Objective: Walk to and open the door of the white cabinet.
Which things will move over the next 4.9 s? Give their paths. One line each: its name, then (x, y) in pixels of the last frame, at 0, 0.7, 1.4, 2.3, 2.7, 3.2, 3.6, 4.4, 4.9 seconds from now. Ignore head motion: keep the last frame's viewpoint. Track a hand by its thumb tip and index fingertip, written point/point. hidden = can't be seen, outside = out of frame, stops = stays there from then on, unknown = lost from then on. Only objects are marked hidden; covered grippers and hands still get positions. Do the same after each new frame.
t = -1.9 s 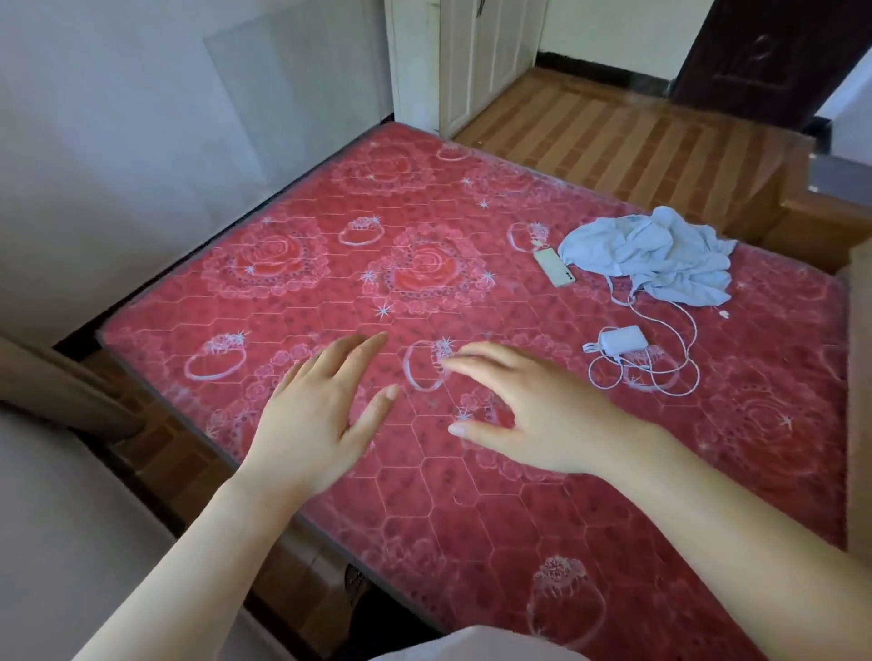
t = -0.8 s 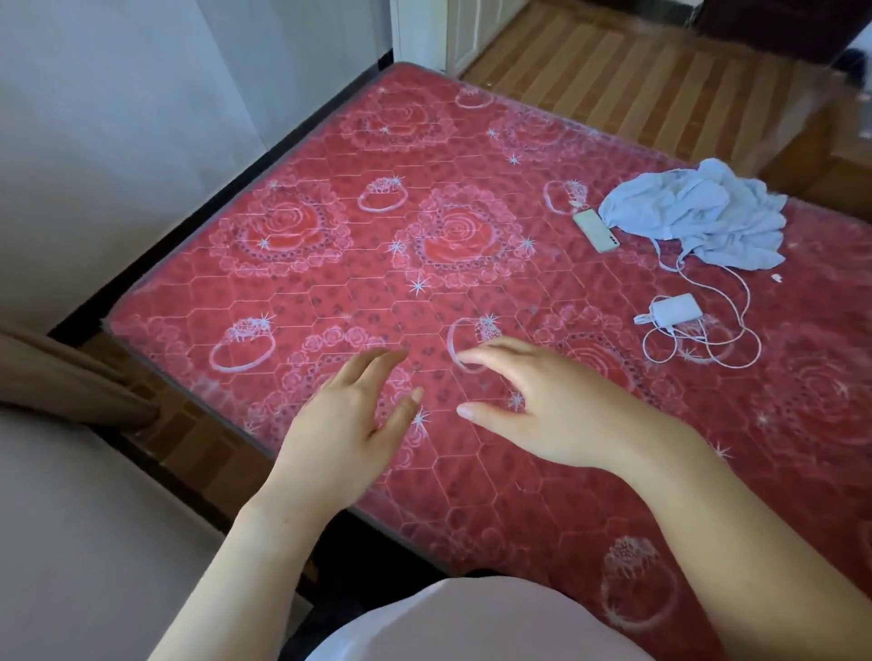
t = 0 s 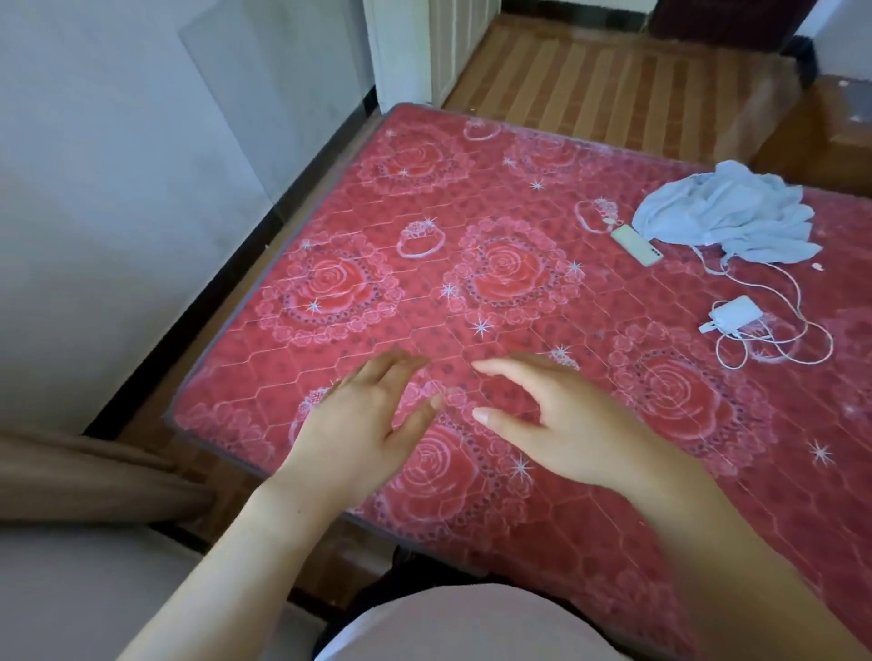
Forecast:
left hand: (444, 398)/(434, 355) (370, 334)/(374, 305) (202, 257)/(231, 240) (1, 199)/(50, 186) outside outside outside outside/(38, 34) outside
right hand: (473, 408)/(466, 354) (391, 342)/(395, 298) (226, 273)/(248, 234) (10, 226)/(56, 200) outside/(6, 188) outside outside (19, 45)/(51, 31) outside

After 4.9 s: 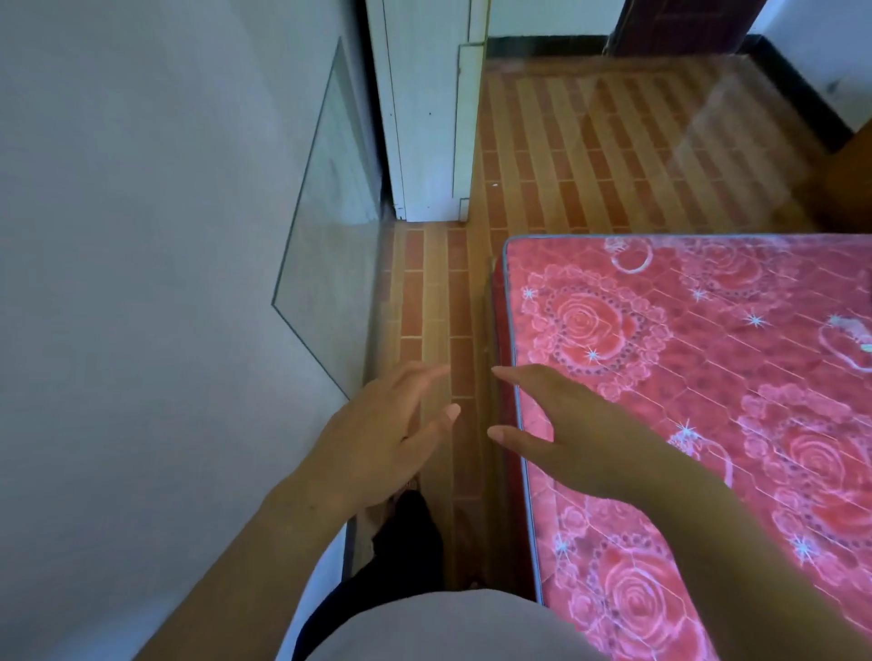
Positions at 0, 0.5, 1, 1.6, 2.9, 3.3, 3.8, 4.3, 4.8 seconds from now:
left hand: (464, 407)/(458, 358) (430, 155)/(432, 147) (483, 47)/(484, 50) outside outside outside outside outside outside
right hand: (489, 426)/(487, 357) (457, 167)/(464, 140) (495, 62)/(501, 47) outside outside outside outside outside outside

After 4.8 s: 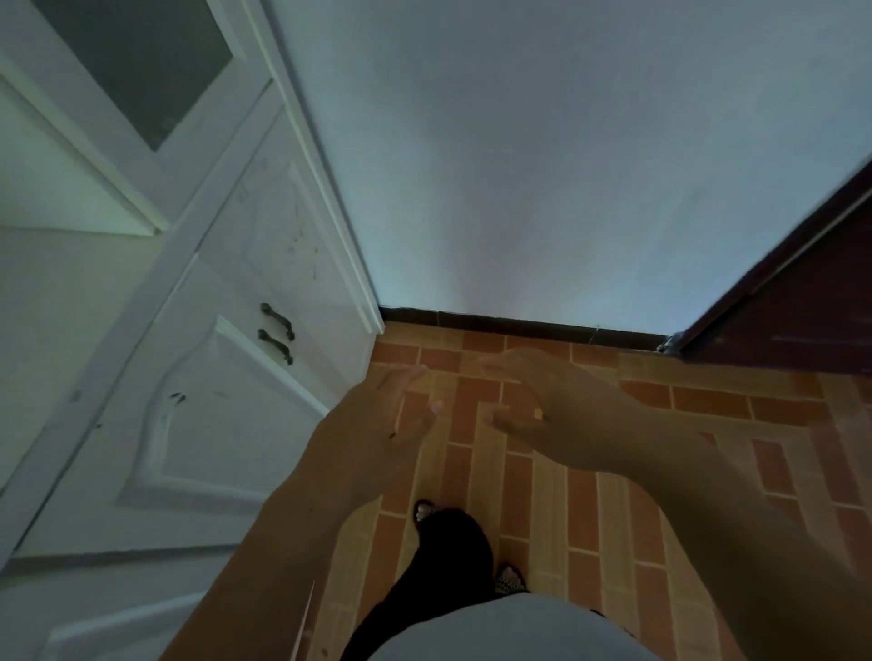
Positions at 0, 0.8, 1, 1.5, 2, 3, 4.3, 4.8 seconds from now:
left hand: (443, 399)/(435, 360) (311, 168)/(297, 157) (263, 114)/(242, 114) (205, 3)/outside outside unknown
right hand: (478, 409)/(469, 348) (335, 163)/(323, 135) (288, 116)/(265, 93) (236, 19)/outside outside outside unknown

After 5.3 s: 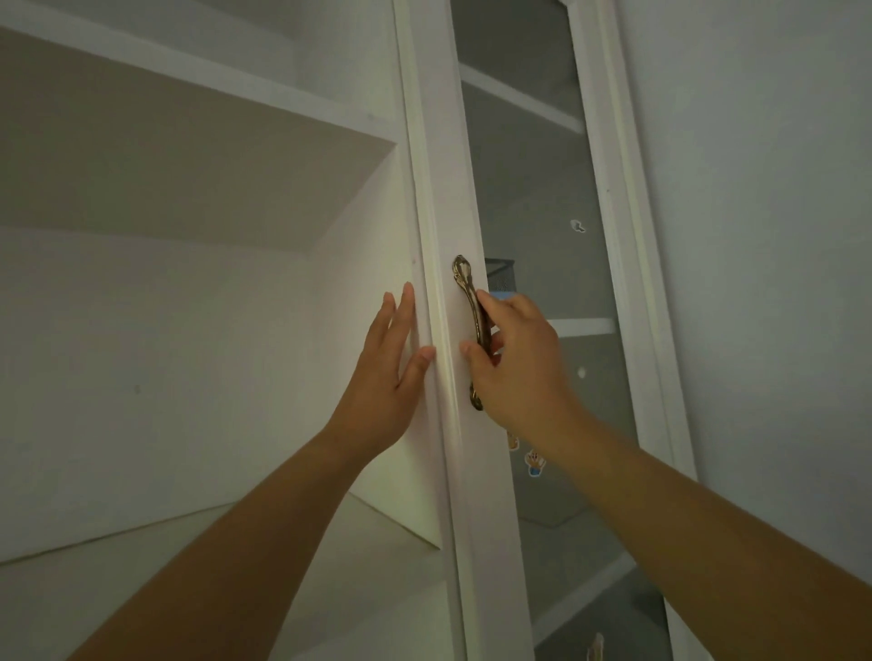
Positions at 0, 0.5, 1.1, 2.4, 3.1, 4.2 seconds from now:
white cabinet door with glass pane: (548, 300) (546, 295) (557, 295) (588, 297) (581, 287) (702, 250)
left hand: (435, 338)/(408, 282) (428, 338)/(404, 282) (429, 338)/(406, 281) (430, 342)/(408, 281) (471, 332)/(439, 263) (858, 167)/(796, 90)
right hand: (463, 333)/(467, 287) (468, 330)/(476, 280) (482, 325)/(493, 275) (540, 323)/(544, 262) (540, 319)/(554, 264) (831, 287)/(822, 218)

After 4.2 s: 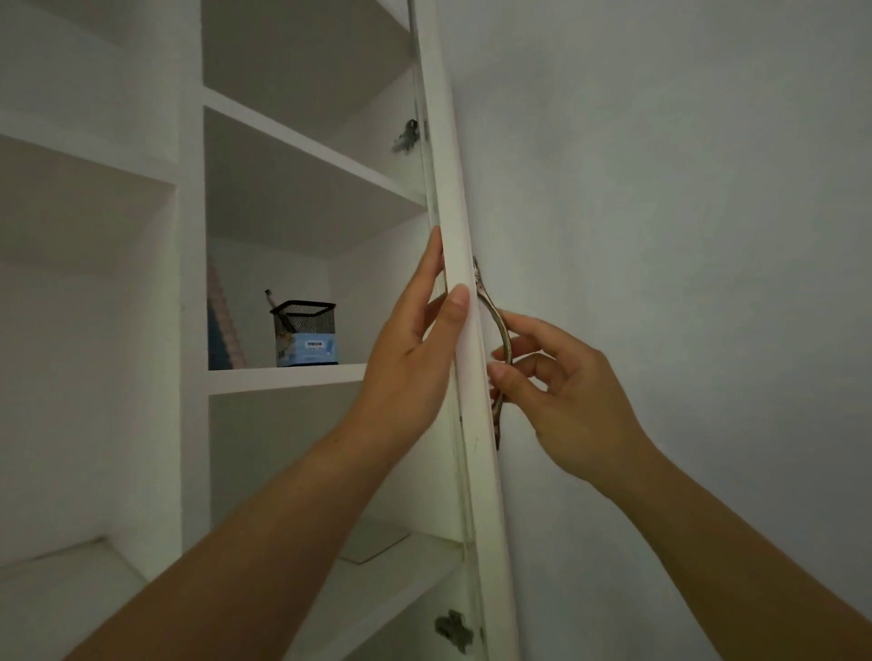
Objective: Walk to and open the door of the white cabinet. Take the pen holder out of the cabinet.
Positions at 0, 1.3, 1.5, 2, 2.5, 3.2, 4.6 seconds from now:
white cabinet door with glass pane: (461, 313) (574, 335) stops
left hand: (468, 281)/(446, 216) (757, 344)/(710, 284) (750, 353)/(715, 296) (747, 363)/(716, 306) (717, 380)/(694, 336) (384, 388)/(376, 364) (311, 313)/(304, 283)
right hand: (483, 362)/(482, 308) (768, 492)/(766, 434) (763, 483)/(755, 430) (758, 483)/(748, 431) (760, 427)/(757, 384) (419, 410)/(416, 370) (310, 326)/(313, 292)

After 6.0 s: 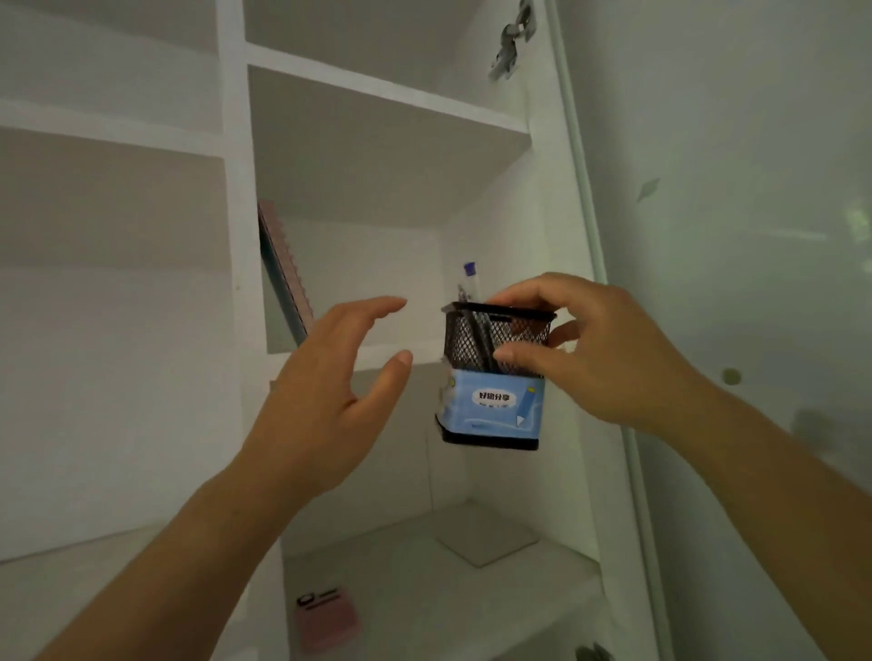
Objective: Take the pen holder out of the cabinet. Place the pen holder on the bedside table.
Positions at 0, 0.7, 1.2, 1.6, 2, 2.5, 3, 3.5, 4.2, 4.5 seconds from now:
black mesh pen holder with blue label: (493, 377) outside hidden hidden hidden hidden hidden hidden hidden hidden
left hand: (414, 348)/(413, 290) outside unknown
right hand: (495, 349)/(487, 305) outside unknown

